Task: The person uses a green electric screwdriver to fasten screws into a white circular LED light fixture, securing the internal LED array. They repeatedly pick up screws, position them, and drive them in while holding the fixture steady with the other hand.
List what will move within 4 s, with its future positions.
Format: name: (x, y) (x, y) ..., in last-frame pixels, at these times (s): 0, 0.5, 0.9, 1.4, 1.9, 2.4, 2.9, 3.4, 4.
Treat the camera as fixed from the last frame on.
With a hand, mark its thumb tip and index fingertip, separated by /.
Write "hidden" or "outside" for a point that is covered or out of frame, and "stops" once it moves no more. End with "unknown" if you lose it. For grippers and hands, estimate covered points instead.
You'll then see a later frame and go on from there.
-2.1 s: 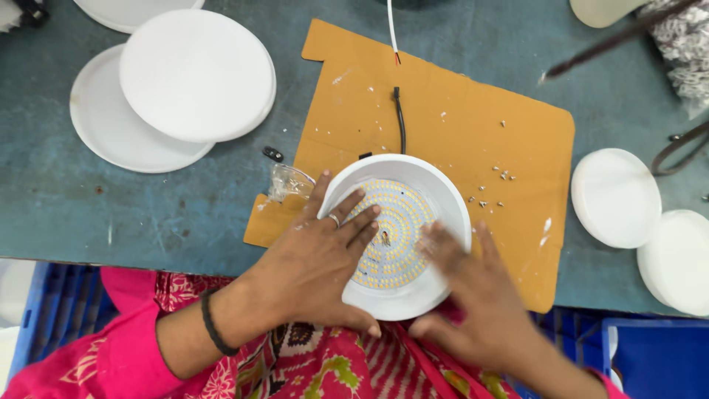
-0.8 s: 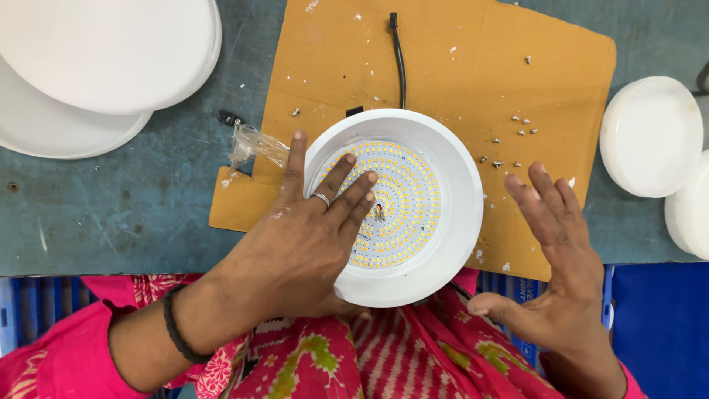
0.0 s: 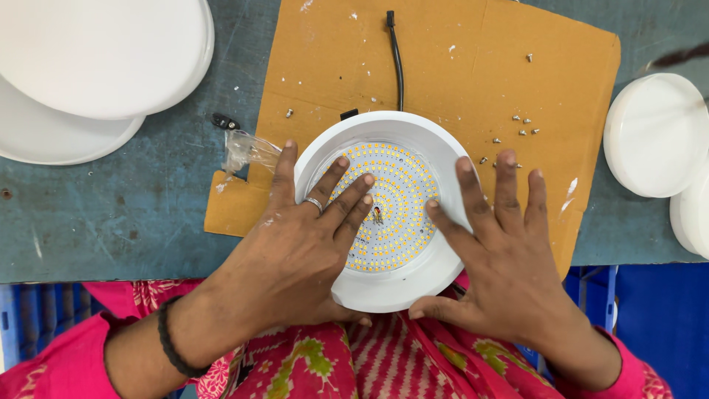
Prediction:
yellow-brown cardboard sheet: (427, 116) (434, 129) (438, 137) stops
left hand: (359, 324)/(365, 195) (391, 282)/(362, 185) (360, 271)/(402, 193) (365, 268)/(394, 187) (367, 272)/(394, 191) (358, 265)/(395, 195) (357, 266)/(399, 194) (357, 269)/(399, 194) (359, 272)/(395, 196)
right hand: (409, 312)/(431, 205) (412, 300)/(423, 225) (410, 247)/(436, 222) (413, 253)/(436, 253) (412, 254)/(432, 256) (417, 255)/(435, 257) (417, 256)/(436, 258) stops

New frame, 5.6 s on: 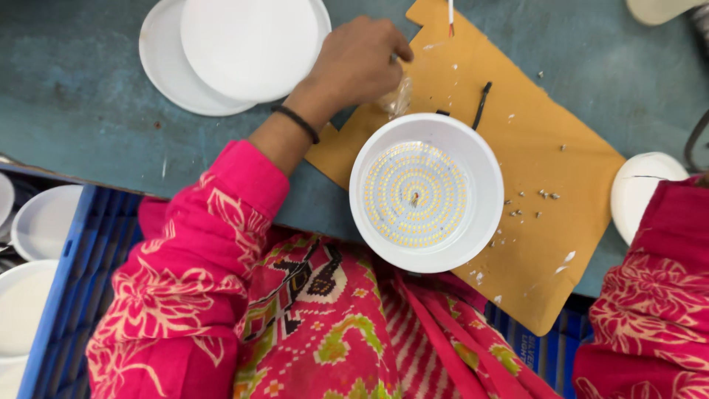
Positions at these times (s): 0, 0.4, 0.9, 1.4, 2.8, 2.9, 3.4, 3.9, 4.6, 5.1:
white round light fixture housing: (427, 193) (427, 193) (427, 193) (427, 219) (422, 218) (421, 218) (424, 217) (423, 215) (421, 214) (422, 220)
round LED board: (415, 195) (415, 195) (415, 195) (415, 195) (421, 215) stops
green electric screwdriver: hidden outside outside (677, 150) (672, 117) (668, 116) (667, 113) (666, 116) (651, 100) (642, 120)
small clear plastic bag of screws: (398, 98) (388, 109) (375, 124) (360, 142) stops
yellow-brown cardboard sheet: (471, 168) (471, 168) (471, 168) (471, 168) (471, 168) (471, 168) (471, 168) (471, 168) (471, 168) (438, 149)
left hand: (399, 62)/(406, 54) (387, 81)/(388, 82) (412, 94)/(403, 85) (447, 202)/(435, 185) (440, 209)/(447, 169) (437, 210)/(446, 165) (438, 210)/(455, 164) (444, 283)/(427, 194) (439, 288)/(417, 199) (464, 309)/(408, 207)
right hand: (670, 81)/(680, 51) outside outside outside outside/(647, 97) outside/(640, 101) outside/(633, 92) outside/(626, 91) outside/(609, 87) outside/(609, 96)

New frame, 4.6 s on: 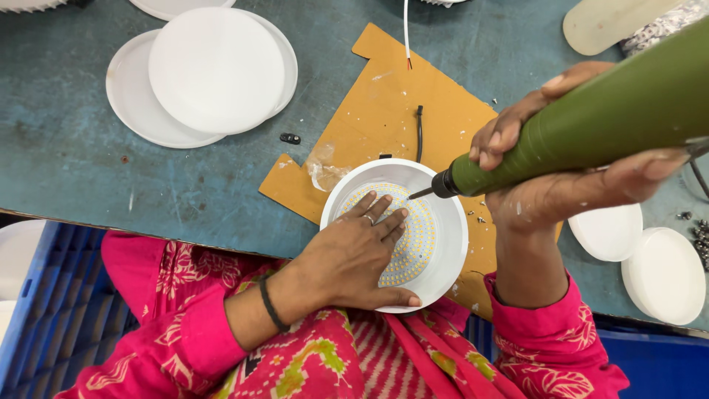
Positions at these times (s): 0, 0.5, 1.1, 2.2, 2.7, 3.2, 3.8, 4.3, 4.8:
green electric screwdriver: (587, 124) (582, 140) (543, 65) (634, 150) hidden hidden hidden hidden hidden
yellow-brown cardboard sheet: (419, 183) (407, 170) (419, 172) (427, 164) stops
left hand: (414, 308)/(390, 220) (441, 328)/(382, 228) (424, 313)/(385, 234) (407, 195)/(387, 186) (377, 205)/(385, 198) (398, 198)/(392, 194) (350, 175)/(343, 160) (349, 210)/(347, 190) (347, 212)/(347, 192)
right hand: (670, 188)/(547, 115) (690, 204)/(548, 123) (608, 115)/(489, 72) outside/(673, 109) unknown

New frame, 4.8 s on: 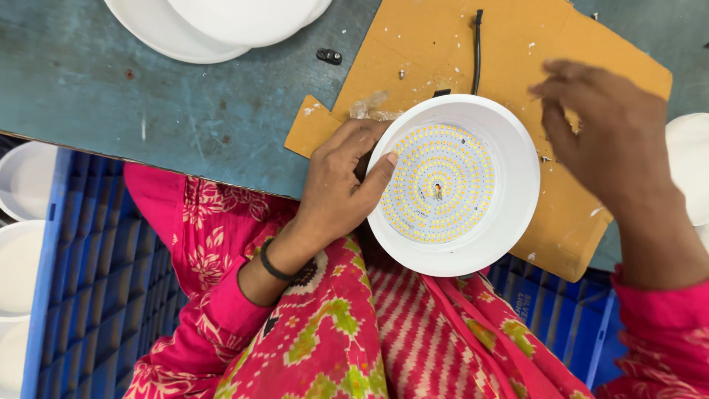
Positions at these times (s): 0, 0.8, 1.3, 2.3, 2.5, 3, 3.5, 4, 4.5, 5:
right hand: (541, 107)/(537, 100) (443, 237)/(391, 179) (444, 238)/(392, 184) (435, 232)/(398, 173) (433, 230)/(400, 171) (422, 233)/(412, 166) (412, 229)/(421, 160) (407, 226)/(427, 158) (401, 221)/(435, 156) (401, 220)/(438, 159)

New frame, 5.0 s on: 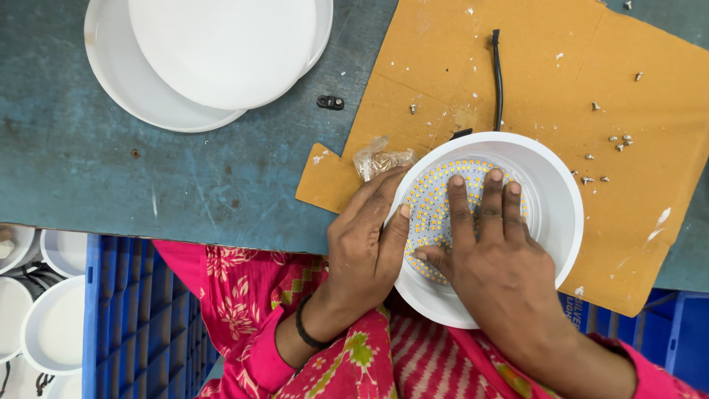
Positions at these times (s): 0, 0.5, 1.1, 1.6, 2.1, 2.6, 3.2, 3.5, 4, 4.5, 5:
left hand: (402, 204)/(403, 169) (404, 204)/(411, 172) (404, 204)/(410, 174) (405, 206)/(410, 174) (404, 207)/(409, 171) (401, 213)/(405, 179) (402, 214)/(409, 183) (404, 220)/(405, 192) (403, 221)/(404, 183) (404, 222)/(405, 183) (405, 221)/(406, 188)
right hand: (427, 251)/(461, 183) (486, 272)/(428, 255) (491, 269)/(434, 250) (489, 277)/(436, 245) (475, 276)/(434, 239) (454, 282)/(430, 234) (454, 276)/(446, 218) (457, 279)/(452, 205) (465, 279)/(448, 205) (466, 276)/(444, 203) (462, 276)/(452, 198)

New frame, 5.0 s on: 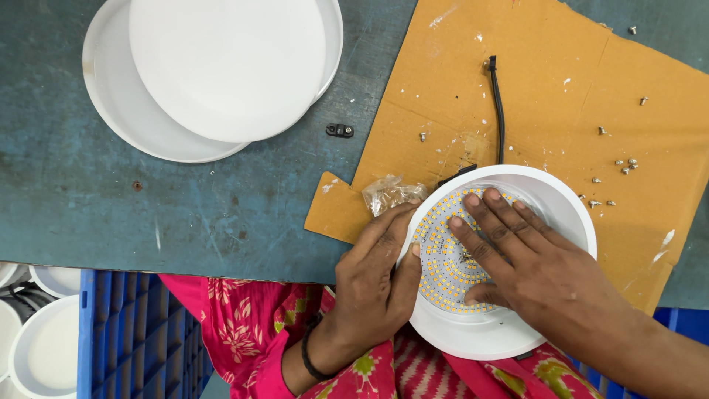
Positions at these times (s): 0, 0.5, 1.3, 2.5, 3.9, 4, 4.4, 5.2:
white round light fixture housing: (498, 263) (499, 262) (477, 266) (485, 260) (476, 249) (476, 247) (477, 248) (471, 244)
round LED board: (474, 250) (476, 252) (469, 253) (469, 253) (463, 243) (463, 243) (465, 243) (459, 237)
small clear plastic bag of screws: (392, 195) (392, 195) (392, 195) hidden (380, 174) (380, 173) (378, 175) (395, 192)
left hand: (415, 247)/(416, 214) (414, 246)/(416, 208) (404, 241)/(404, 212) (486, 189)/(465, 174) (473, 215)/(477, 181) (472, 216)/(480, 180) (476, 218)/(495, 171) (529, 350)/(476, 232)
right hand: (469, 298)/(459, 220) (468, 298)/(457, 222) (629, 236)/(639, 238) outside outside outside outside outside

